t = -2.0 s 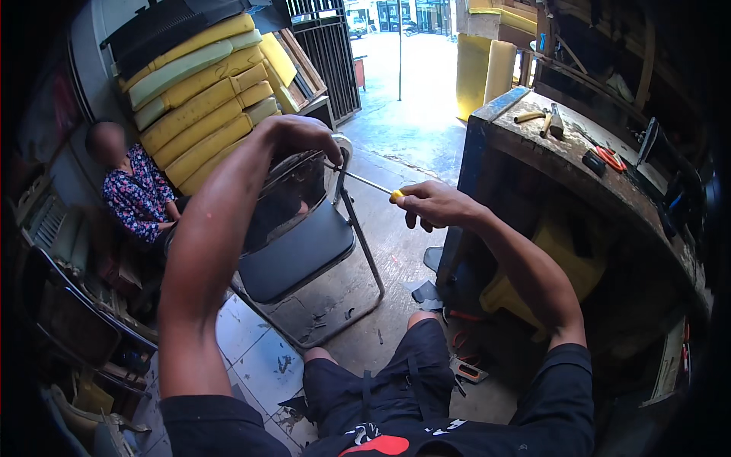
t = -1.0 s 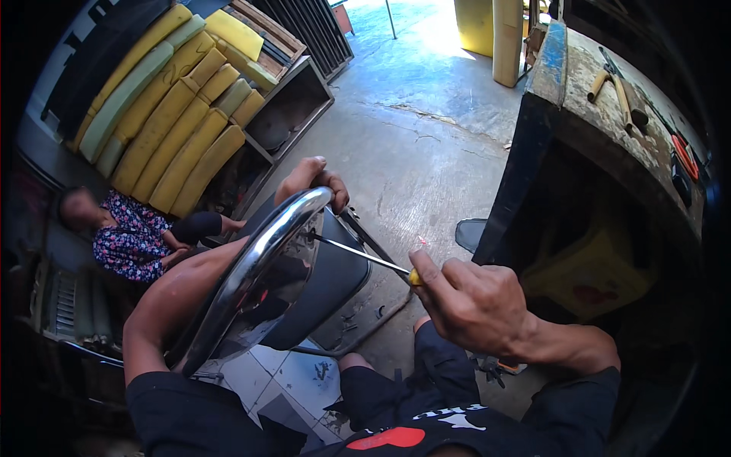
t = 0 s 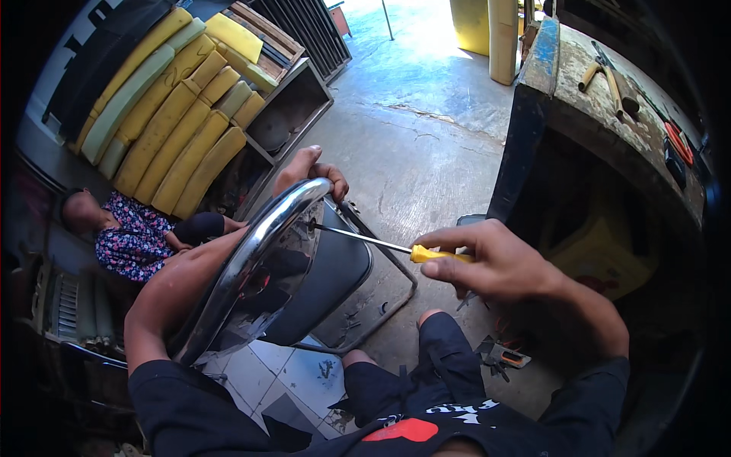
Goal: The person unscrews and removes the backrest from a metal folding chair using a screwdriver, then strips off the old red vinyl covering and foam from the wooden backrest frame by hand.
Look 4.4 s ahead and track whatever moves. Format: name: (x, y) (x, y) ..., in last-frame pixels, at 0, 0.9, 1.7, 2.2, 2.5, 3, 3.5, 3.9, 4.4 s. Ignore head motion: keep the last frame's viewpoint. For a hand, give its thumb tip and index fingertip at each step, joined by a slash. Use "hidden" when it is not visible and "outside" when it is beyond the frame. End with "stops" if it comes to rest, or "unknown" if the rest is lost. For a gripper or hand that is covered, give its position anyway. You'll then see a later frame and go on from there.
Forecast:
yellow-handled screwdriver: (407, 251) (416, 236) (417, 251) (418, 242) (420, 243) (414, 243) (416, 253) stops
left hand: (315, 144)/(337, 188) (325, 136)/(349, 183) (329, 136)/(354, 185) (328, 136)/(355, 183) (331, 135)/(354, 182) (325, 143)/(349, 183) stops
right hand: (427, 267)/(426, 257) (440, 255)/(436, 230) (444, 253)/(428, 219) (443, 259)/(433, 228) (445, 262)/(434, 229) (435, 269)/(429, 235) (440, 268)/(428, 244) (434, 281)/(432, 243) (440, 271)/(436, 243)

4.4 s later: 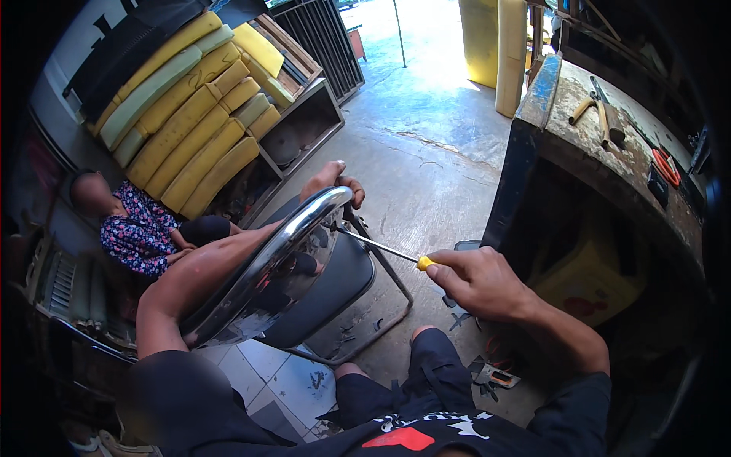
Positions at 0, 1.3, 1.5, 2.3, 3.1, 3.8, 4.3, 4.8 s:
yellow-handled screwdriver: (415, 260) (417, 249) (414, 250) (411, 251) (455, 301) (369, 324) (371, 322) (364, 312)
metal folding chair: (314, 280) (305, 289) (305, 289) (304, 284) (301, 314) (285, 327) stops
left hand: (341, 161)/(357, 195) (340, 163)/(358, 198) (333, 161)/(351, 194) (321, 154)/(328, 174) (267, 210)/(298, 204) (287, 190)/(292, 202) (292, 185)/(287, 199) (290, 185)/(287, 203)
right hand: (434, 279)/(430, 254) (438, 262)/(428, 241) (434, 265)/(425, 241) (429, 268)/(428, 249) (464, 320)/(467, 301) (387, 349)/(391, 317) (394, 349)/(395, 315) (398, 338)/(382, 301)

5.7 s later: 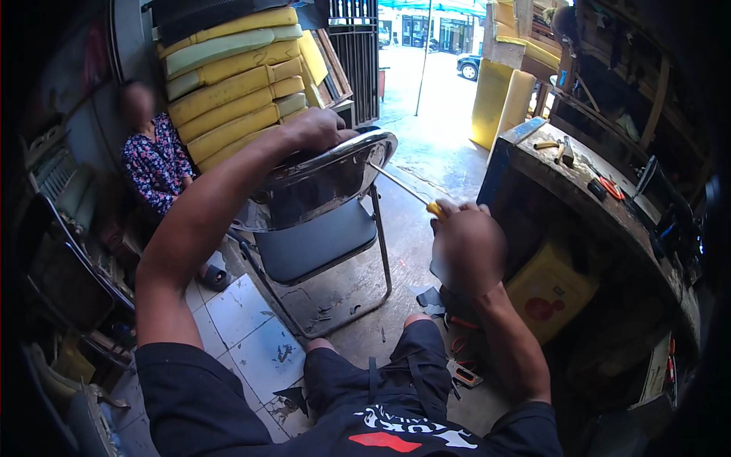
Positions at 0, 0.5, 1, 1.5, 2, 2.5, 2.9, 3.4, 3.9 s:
yellow-handled screwdriver: (425, 203) (421, 241) (441, 272) (432, 309) (414, 234) (401, 224) (399, 223) (422, 204) (360, 257)
metal folding chair: (316, 228) (331, 226) (377, 224) (355, 227) (355, 227) (345, 226) (344, 227) (350, 224) (346, 229)
black padded backrest with wooden backing: (314, 152) (339, 129) (418, 129) (374, 137) (374, 137) (368, 136) (375, 134) (365, 132) (361, 139)
left hand: (358, 135)/(339, 139) (326, 135)/(305, 151) (400, 142)/(404, 129) (378, 330)/(378, 326) (320, 133)/(312, 121) (342, 139)/(339, 163) (342, 136)/(339, 164) (344, 126)/(336, 156) (347, 140)/(346, 162)
right hand: (439, 222)/(441, 204) (433, 257)/(433, 241) (452, 289)/(454, 273) (442, 319)/(445, 309) (425, 256)/(430, 235) (410, 242)/(415, 223) (419, 228)/(396, 239) (433, 219)/(437, 211) (370, 268)/(371, 262)

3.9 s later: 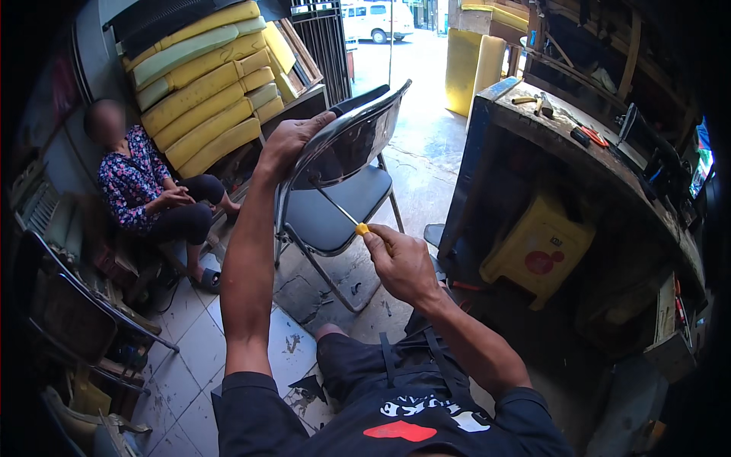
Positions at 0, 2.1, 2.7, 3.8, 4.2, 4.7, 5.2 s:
yellow-handled screwdriver: (358, 225) hidden (459, 335) hidden hidden hidden hidden
metal folding chair: (339, 200) (338, 202) (338, 202) (337, 197) (348, 183) (347, 181) (331, 193)
black padded backrest with wooden backing: (343, 110) (226, 193) (227, 226) (336, 347) stops
left hand: (329, 113)/(330, 135) (188, 233)/(190, 222) (222, 291)/(214, 278) (304, 176)/(316, 167) (305, 181)/(319, 169) (306, 180)/(324, 169) (279, 175)/(298, 160)
right hand: (369, 234)/(369, 229) (458, 307)/(463, 309) (451, 303)/(453, 299) (354, 257)/(352, 242) (316, 182)/(325, 185) (316, 184)/(319, 175) (364, 215)/(366, 214)

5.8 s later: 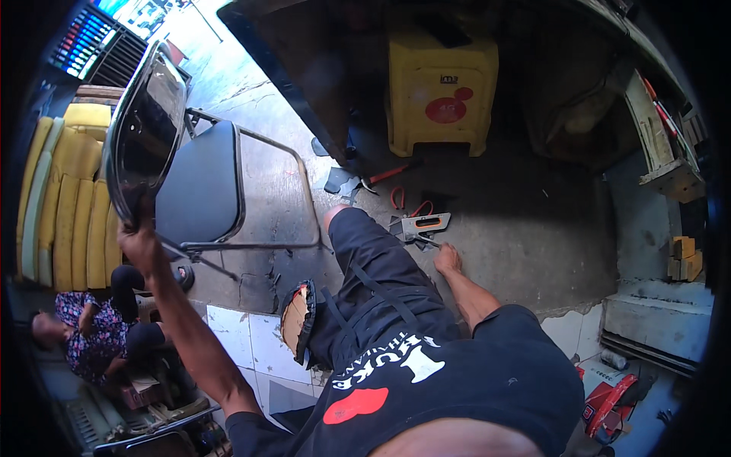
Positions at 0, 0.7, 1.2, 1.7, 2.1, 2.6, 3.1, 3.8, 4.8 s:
yellow-handled screwdriver: hidden (387, 246) (243, 174) (223, 190) (224, 184) (212, 167) (216, 173) (218, 175) (198, 155)
metal folding chair: (200, 183) (211, 170) (210, 171) (217, 179) (219, 175) (221, 172) (226, 170) (227, 181) (217, 175)
left hand: (144, 198)/(141, 199) (160, 181)/(154, 177) (174, 163)/(170, 159) (179, 158)/(180, 159) (179, 157)/(181, 162) (178, 154)/(180, 161) (181, 153)/(181, 155) (182, 146)/(183, 154) (162, 145)/(177, 141)
right hand: (441, 252)/(442, 247) (394, 261)/(394, 250) (271, 193)/(263, 167) (259, 196)/(253, 169) (264, 185)/(260, 162) (270, 164)/(251, 139) (255, 147)/(262, 164) (258, 154)/(259, 151) (231, 139)/(237, 129)

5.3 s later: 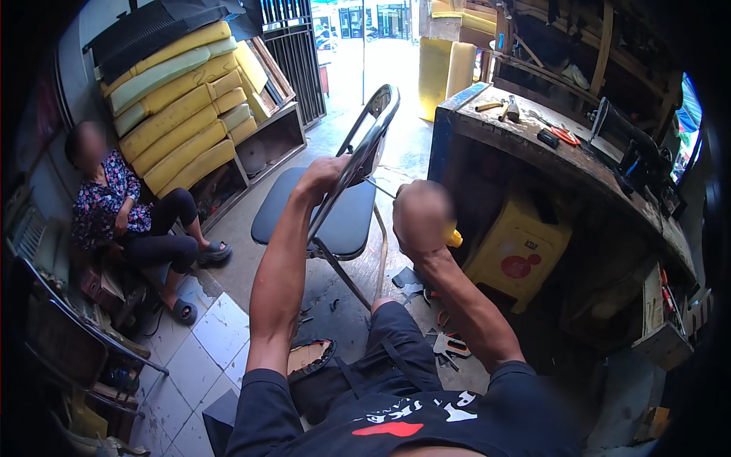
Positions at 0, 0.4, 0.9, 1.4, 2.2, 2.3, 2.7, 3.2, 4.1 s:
yellow-handled screwdriver: (391, 194) (391, 207) (434, 246) (426, 302) (415, 353) stops
black padded backrest with wooden backing: (308, 359) (308, 359) (308, 359) (308, 359) (279, 305) (274, 314) (266, 320) (282, 315) (361, 358)
left hand: (355, 158)/(355, 172) (278, 192)/(288, 201) (298, 355)/(305, 355) (381, 333)/(384, 334) (329, 331)/(315, 318) (326, 338)/(311, 326) (327, 337)/(312, 327) (329, 334)/(309, 322) (350, 368)/(353, 365)
right hand: (400, 201)/(405, 197) (394, 210)/(396, 207) (423, 246)/(422, 249) (444, 359)/(446, 359) (345, 245)/(337, 240) (325, 246)/(315, 238) (317, 244)/(313, 243) (399, 297)/(401, 297) (375, 352)/(367, 352)

